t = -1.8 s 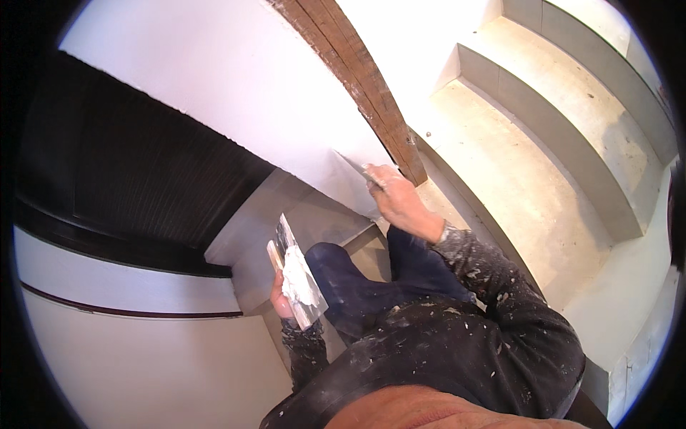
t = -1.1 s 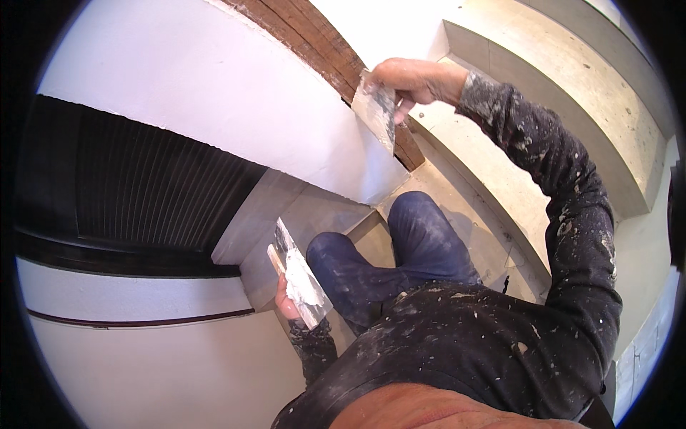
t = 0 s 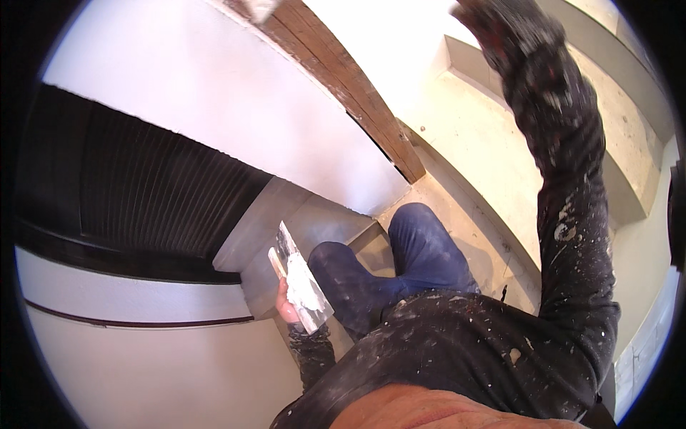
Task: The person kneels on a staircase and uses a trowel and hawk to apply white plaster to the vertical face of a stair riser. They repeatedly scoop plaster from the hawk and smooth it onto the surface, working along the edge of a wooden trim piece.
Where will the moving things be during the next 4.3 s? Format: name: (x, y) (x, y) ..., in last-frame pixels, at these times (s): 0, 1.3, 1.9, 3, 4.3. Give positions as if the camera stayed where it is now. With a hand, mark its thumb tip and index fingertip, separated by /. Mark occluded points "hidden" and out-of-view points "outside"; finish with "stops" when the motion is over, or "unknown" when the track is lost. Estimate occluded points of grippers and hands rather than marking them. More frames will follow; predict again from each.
wide plaster blade with wooden grip: (301, 279) (317, 257) (332, 260) (297, 278) (340, 253)
small metal plaster scraper: (260, 9) (341, 222) (364, 238) (367, 126) (374, 242)
left hand: (280, 278)/(292, 262) (289, 249)/(308, 231) (305, 254)/(323, 239) (277, 279)/(290, 262) (317, 246)/(329, 233)
right hand: outside (378, 227)/(349, 241) (396, 257)/(373, 259) (373, 150)/(372, 127) (398, 256)/(379, 261)

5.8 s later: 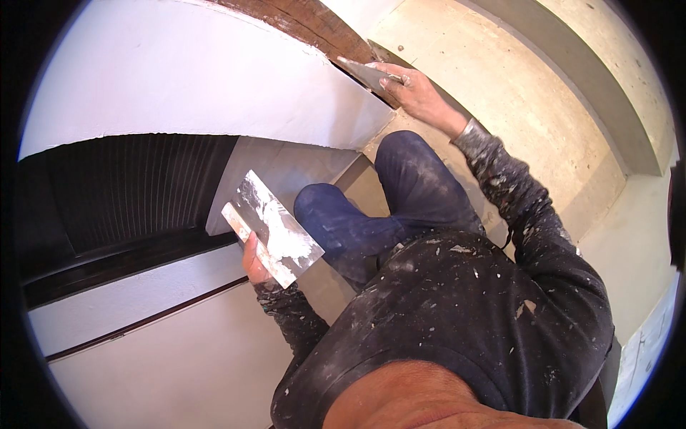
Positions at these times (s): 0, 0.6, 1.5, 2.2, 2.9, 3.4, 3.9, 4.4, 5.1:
wide plaster blade with wooden grip: (272, 228) (275, 228) (275, 229) (273, 242) (256, 244) (257, 247) (287, 230) (268, 231) (264, 241)
small metal plaster scraper: (368, 74) (343, 60) (346, 33) (263, 201) (343, 75) (277, 29) (247, 206) (325, 106) (249, 113)
left hand: (251, 236)/(259, 213) (251, 233)/(261, 213) (254, 236)/(263, 215) (244, 233)/(256, 208) (229, 259)/(240, 240) (233, 257)/(241, 238) (252, 222)/(265, 197) (245, 239)/(251, 217) (245, 247)/(252, 226)
right hand: (377, 81)/(363, 68) (352, 70)/(340, 59) (324, 9)/(328, 16) (304, 228)/(255, 239) (321, 46)/(327, 53) (240, 2)/(245, 14) (294, 210)/(249, 218) (326, 97)/(321, 95) (262, 134)/(244, 101)

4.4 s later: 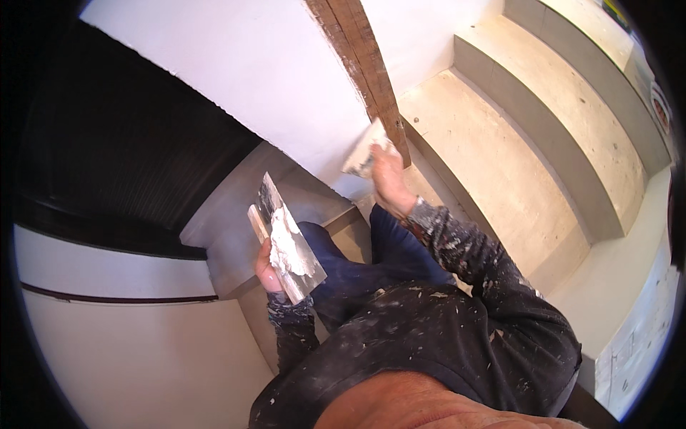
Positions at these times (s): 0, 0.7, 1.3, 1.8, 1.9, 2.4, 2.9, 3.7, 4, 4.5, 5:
wide plaster blade with wooden grip: (286, 241) (279, 250) (293, 226) (292, 236) stops
small metal plaster scraper: (368, 150) (332, 127) (381, 136) (418, 57) (413, 42) (393, 7) (398, 49) (400, 59) stops
right hand: (372, 143)/(366, 140) (337, 148)/(330, 117) (408, 152)/(387, 137) (424, 68)/(417, 70) (418, 49)/(410, 49) (402, 20)/(396, 20) (405, 58)/(399, 55) (406, 70)/(403, 70) stops

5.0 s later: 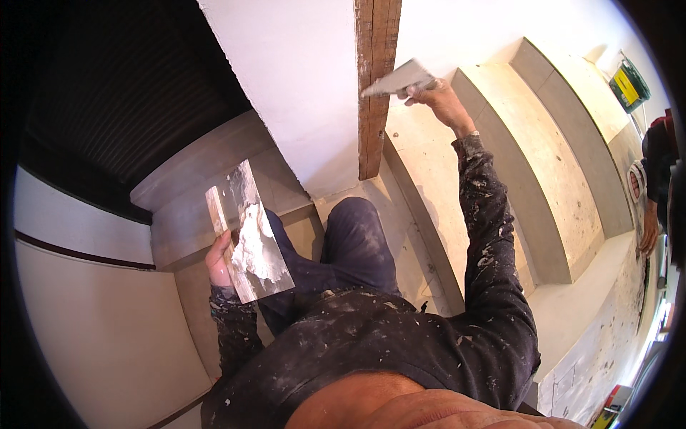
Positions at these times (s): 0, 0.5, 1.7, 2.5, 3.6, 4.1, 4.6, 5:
wide plaster blade with wooden grip: (249, 232) (249, 232) (265, 227) (269, 234) (209, 240) (284, 212) (294, 213) (282, 210)
small metal plaster scraper: (403, 79) (402, 73) (358, 209) (325, 213) (363, 131) (361, 197) (341, 212) (357, 224)
left hand: (222, 231)/(239, 221) (223, 232)/(239, 220) (238, 222)/(253, 210) (244, 216)/(265, 215) (186, 238)/(206, 223) (267, 198)/(277, 194) (284, 198)/(292, 193) (266, 197)/(278, 193)
right hand: (408, 88)/(404, 87) (410, 78)/(405, 77) (379, 215)/(364, 202) (360, 213)/(332, 216) (363, 155)/(363, 137) (381, 210)/(361, 199) (362, 226)/(339, 217) (377, 226)/(354, 220)

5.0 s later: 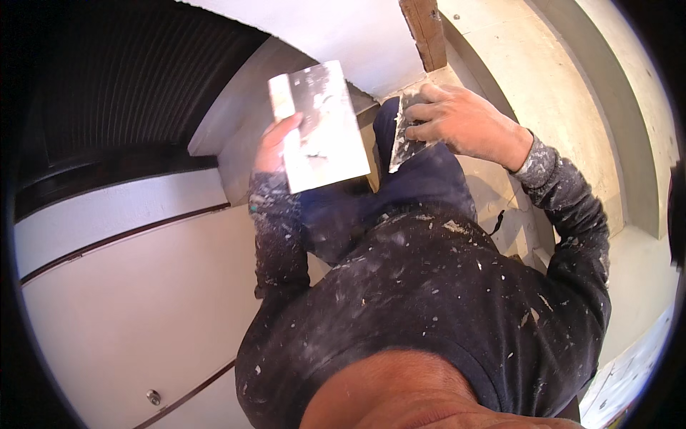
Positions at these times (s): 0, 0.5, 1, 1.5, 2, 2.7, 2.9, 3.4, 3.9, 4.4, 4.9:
wide plaster blade with wooden grip: (319, 127) (246, 156) (243, 158) (244, 157) (246, 155) (246, 158) (246, 158) (300, 145) (301, 136) (243, 162) (244, 167)
small metal plaster scraper: (411, 129) (423, 38) (412, 27) (416, 18) (440, 43) (432, 27) (426, 12) (408, 45) (407, 103) (447, 44) (429, 18)
left hand: (296, 117)/(312, 110) (227, 156)/(246, 138) (221, 161)/(239, 143) (221, 161)/(241, 143) (225, 161)/(244, 142) (224, 164)/(242, 145) (224, 163)/(242, 144) (270, 144)/(292, 128) (269, 134)/(292, 118) (220, 168)/(238, 147) (227, 178)/(235, 156)
right hand: (437, 130)/(406, 124) (431, 61)/(431, 43) (419, 52)/(414, 31) (427, 42)/(424, 21) (452, 48)/(446, 38) outside/(427, 6) outside (424, 58)/(401, 37) (434, 119)/(395, 110) (451, 24)/(449, 32) outside

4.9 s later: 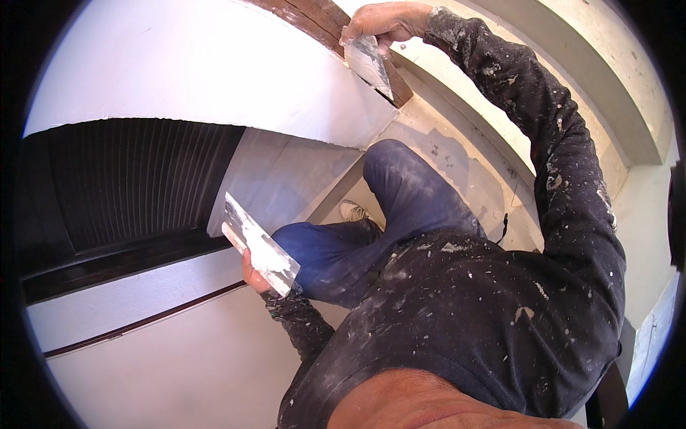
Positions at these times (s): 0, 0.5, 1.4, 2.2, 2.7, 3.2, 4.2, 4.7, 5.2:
wide plaster blade with wooden grip: (260, 245) (262, 243) (261, 243) (270, 238) (270, 227) (262, 243) stops
small metal plaster scraper: (368, 63) (352, 17) (395, 84) (311, 14) (355, 130) outside outside outside outside
left hand: (247, 258)/(250, 237) (245, 253)/(252, 231) (247, 258)/(254, 237) (258, 244)/(263, 230) (250, 236)/(263, 219) (245, 252)/(254, 237) (250, 251)/(259, 238) stops
right hand: (346, 42)/(349, 46) outside (389, 68)/(393, 72) outside/(295, 4) (391, 116)/(365, 120) outside outside outside outside

